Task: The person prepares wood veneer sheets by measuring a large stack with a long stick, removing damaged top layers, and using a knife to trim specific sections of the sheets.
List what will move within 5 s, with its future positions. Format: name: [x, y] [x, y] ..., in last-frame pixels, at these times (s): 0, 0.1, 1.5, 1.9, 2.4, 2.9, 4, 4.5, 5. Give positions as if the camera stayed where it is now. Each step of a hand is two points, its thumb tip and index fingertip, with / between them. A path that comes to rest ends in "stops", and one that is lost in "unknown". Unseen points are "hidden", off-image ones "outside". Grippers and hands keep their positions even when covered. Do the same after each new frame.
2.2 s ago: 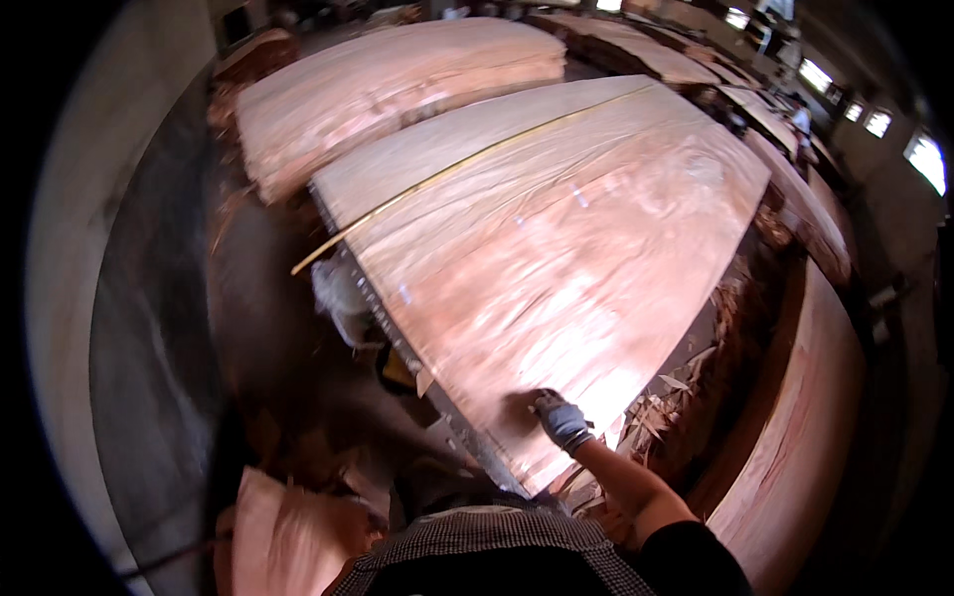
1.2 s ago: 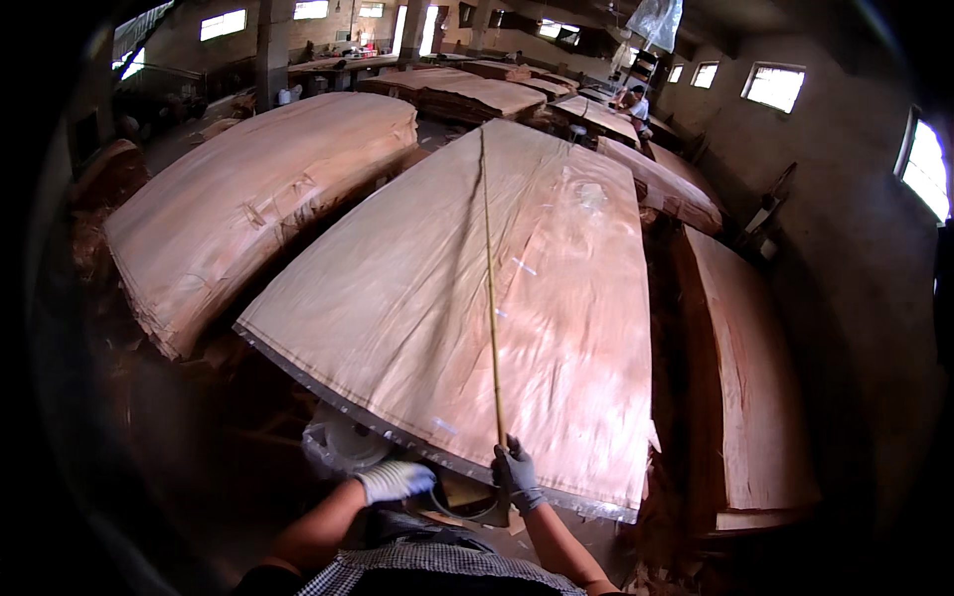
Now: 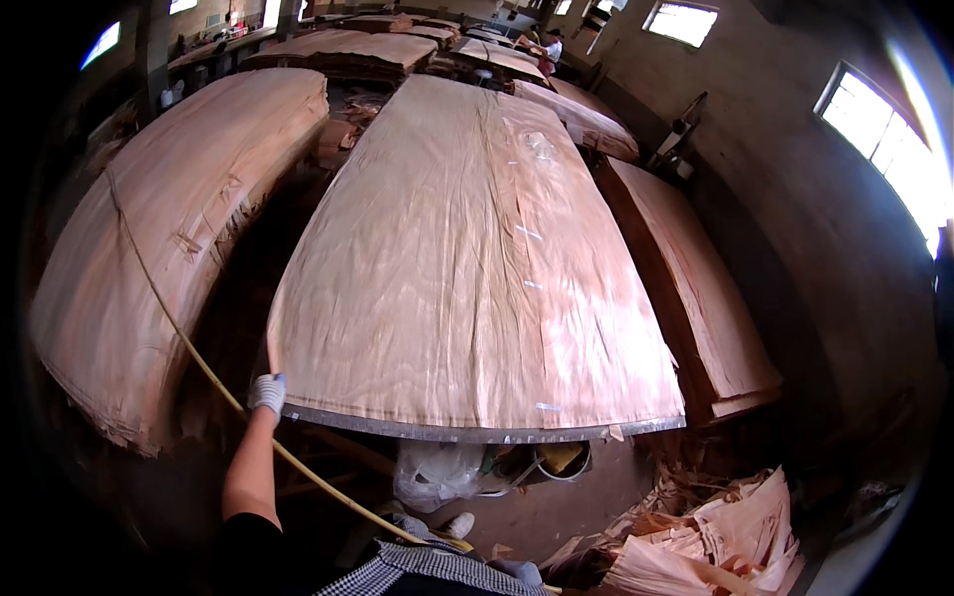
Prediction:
long thin bamboo stick: [236, 404] [229, 389] [586, 405] [690, 405] hidden hidden hidden hidden hidden
large wood veneer sheet: [465, 261] [460, 255] [577, 295] [657, 306] [709, 307] [744, 309] [737, 306] [726, 314] [722, 320]
small dark knife: hidden hidden [612, 457] [711, 435] hidden hidden hidden hidden hidden
left hand: [283, 377]/[283, 384] [321, 377]/[319, 380] [410, 390]/[410, 399] [575, 388]/[571, 397] [680, 383]/[675, 391] [707, 380]/[708, 391] [715, 377]/[712, 377] [704, 390]/[699, 392] [697, 389]/[690, 395]
right hand: [495, 575]/[488, 568] [484, 575]/[476, 568] [612, 415]/[604, 420] [713, 403]/[707, 406] [765, 391]/[763, 393] [792, 367]/[792, 368] [778, 361]/[779, 362] [764, 374]/[764, 376] [766, 371]/[766, 372]

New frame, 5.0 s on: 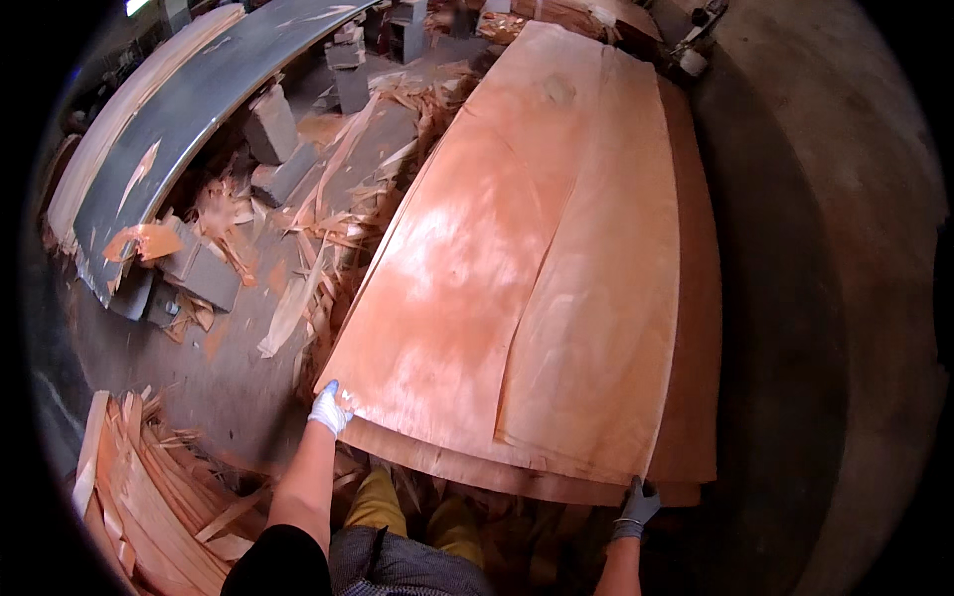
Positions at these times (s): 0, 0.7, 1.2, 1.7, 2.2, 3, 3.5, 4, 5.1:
large wood veneer sheet: [522, 268] [518, 260] [519, 269] [541, 264] [533, 251] [519, 249] [517, 258] [494, 318] [505, 321]
left hand: [333, 380]/[340, 386] [335, 384]/[339, 387] [329, 409]/[333, 412] [332, 402]/[337, 404] [335, 383]/[339, 384] [335, 393]/[337, 394] [332, 389]/[330, 392] [338, 402]/[348, 408] [378, 429]/[378, 437]
right hand: [638, 476]/[638, 480] [639, 476]/[640, 477] [633, 506]/[636, 506] [637, 508]/[641, 509] [626, 477]/[628, 480] [624, 473]/[624, 475] [629, 481]/[631, 482] [622, 476]/[622, 470] [560, 557]/[571, 546]

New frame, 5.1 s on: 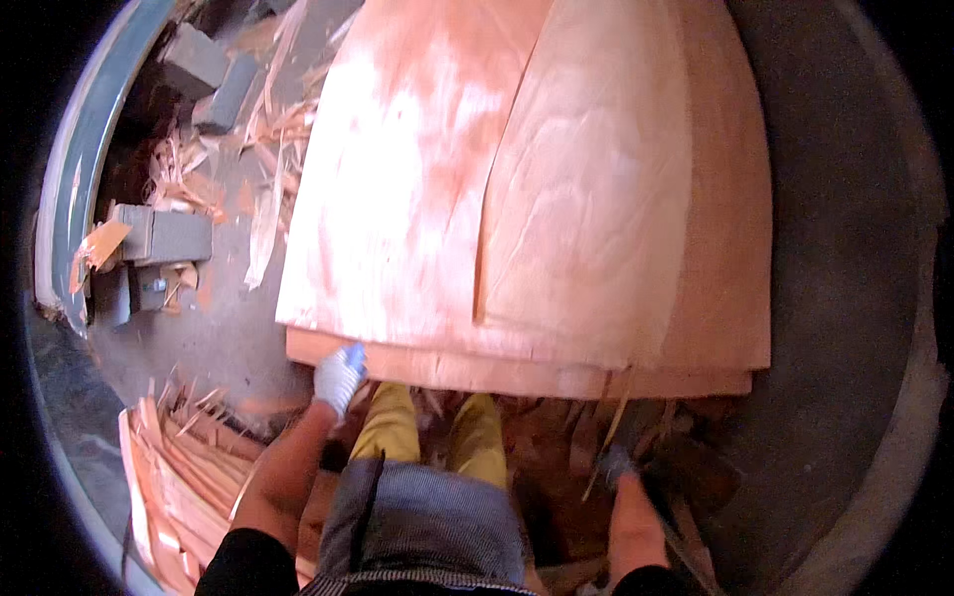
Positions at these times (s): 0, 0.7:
left hand: [356, 344]/[362, 352] [426, 338]/[418, 320]
right hand: [602, 452]/[614, 437] [601, 394]/[605, 392]

